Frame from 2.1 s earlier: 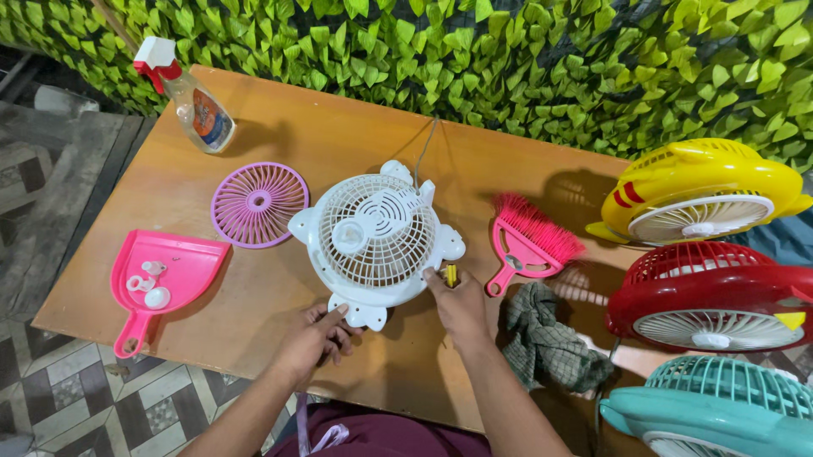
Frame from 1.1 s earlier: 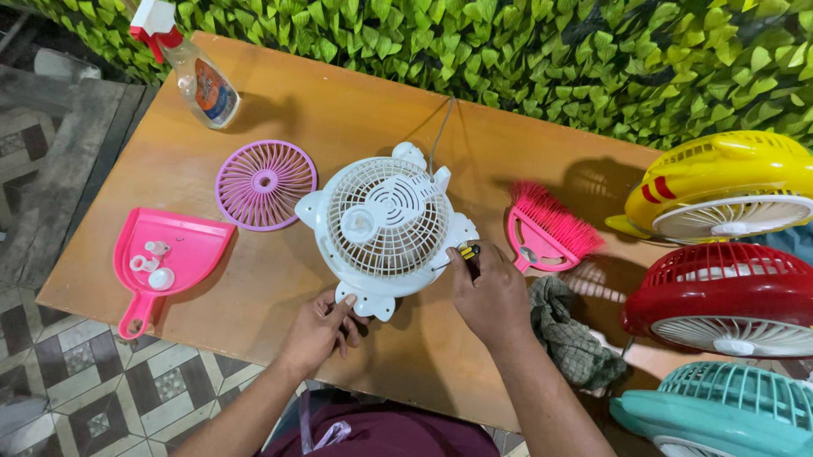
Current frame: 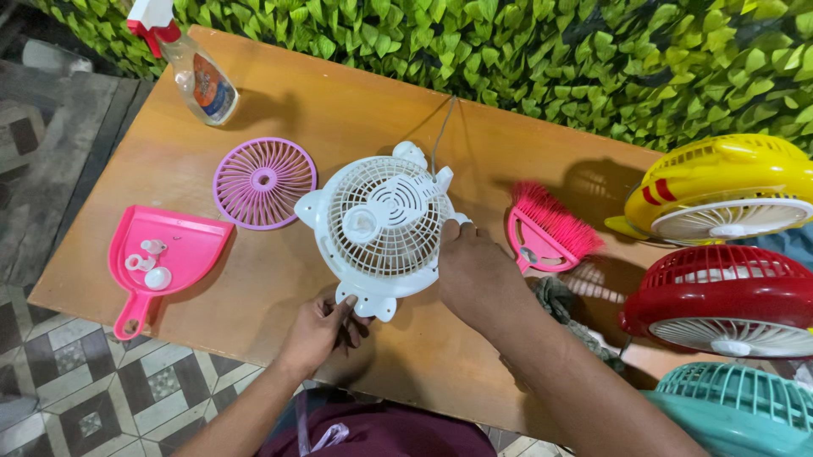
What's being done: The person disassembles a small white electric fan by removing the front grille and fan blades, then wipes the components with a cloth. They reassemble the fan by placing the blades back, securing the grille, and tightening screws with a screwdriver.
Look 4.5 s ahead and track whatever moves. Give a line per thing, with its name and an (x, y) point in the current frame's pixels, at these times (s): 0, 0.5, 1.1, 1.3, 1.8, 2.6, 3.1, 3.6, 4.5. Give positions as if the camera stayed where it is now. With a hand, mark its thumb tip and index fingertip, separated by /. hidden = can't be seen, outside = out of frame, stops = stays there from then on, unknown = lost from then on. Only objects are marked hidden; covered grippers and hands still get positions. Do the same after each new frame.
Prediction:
small white electric fan: (384, 226) (386, 226) (382, 225) (385, 227) (387, 224) (384, 231) (381, 234) (421, 236) (421, 236)
yellow and black screwdriver: hidden hidden hidden hidden hidden hidden hidden (576, 298) (496, 348)
left hand: (356, 297)/(366, 316) (355, 297)/(363, 320) (354, 300)/(360, 315) (353, 300)/(362, 316) (355, 298)/(363, 318) (356, 305)/(363, 329) (359, 310)/(367, 331) (411, 341)/(406, 360) (210, 257)/(201, 252)
right hand: (452, 261)/(460, 245) (443, 263)/(458, 261) (456, 275)/(462, 261) (446, 269)/(453, 260) (445, 269)/(457, 260) (428, 253)/(445, 265) (450, 264)/(455, 257) (570, 280)/(560, 291) (483, 342)/(494, 341)

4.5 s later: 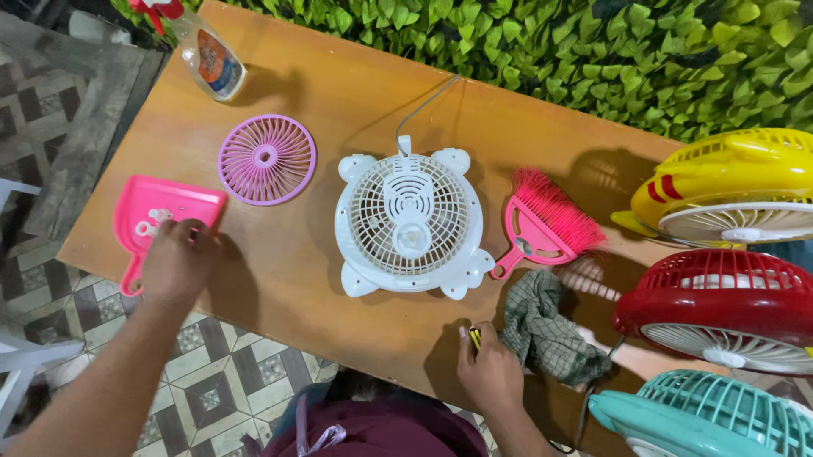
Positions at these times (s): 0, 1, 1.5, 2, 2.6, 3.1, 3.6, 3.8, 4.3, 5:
yellow and black screwdriver: (475, 338) (459, 341) (458, 340) (460, 340) (480, 310) (523, 282) (527, 276) (523, 277) (517, 279) (484, 225)
pink dustpan: (163, 217) (162, 217) (229, 237) stops
left hand: (202, 231)/(195, 226) (192, 226)/(182, 215) (253, 254)/(248, 240) (249, 236)/(246, 232) (291, 228)/(278, 226) (338, 205)/(334, 189) (339, 213)/(341, 204) (339, 212)/(341, 205) (340, 217)/(347, 204) (342, 240)/(324, 205)
right hand: (462, 331)/(475, 331) (451, 337)/(463, 339) (455, 339)/(467, 342) (453, 338)/(467, 341) (470, 308)/(482, 318) (511, 276)/(508, 295) (514, 269)/(508, 286) (511, 270)/(508, 286) (507, 272)/(504, 286) (467, 217)/(472, 216)

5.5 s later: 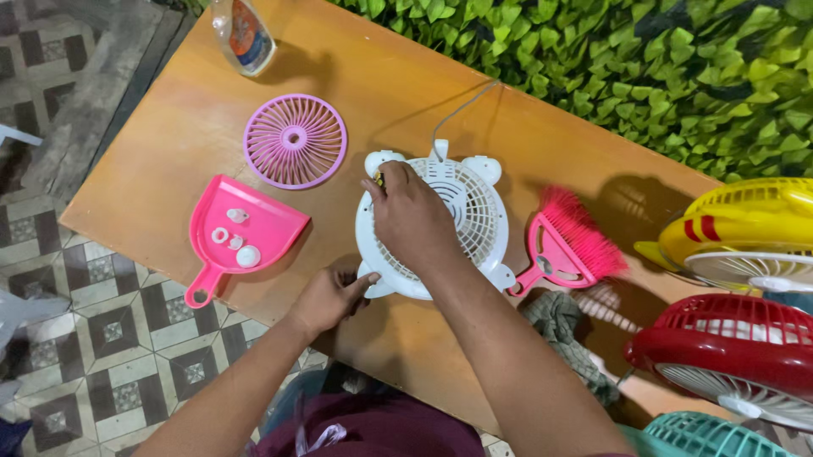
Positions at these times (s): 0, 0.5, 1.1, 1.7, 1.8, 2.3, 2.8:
right hand: (369, 186)/(386, 176) (355, 193)/(366, 191) (355, 192)/(361, 175) (340, 194)/(342, 182) (345, 197)/(351, 178) (340, 194)/(342, 171) (340, 198)/(340, 179)

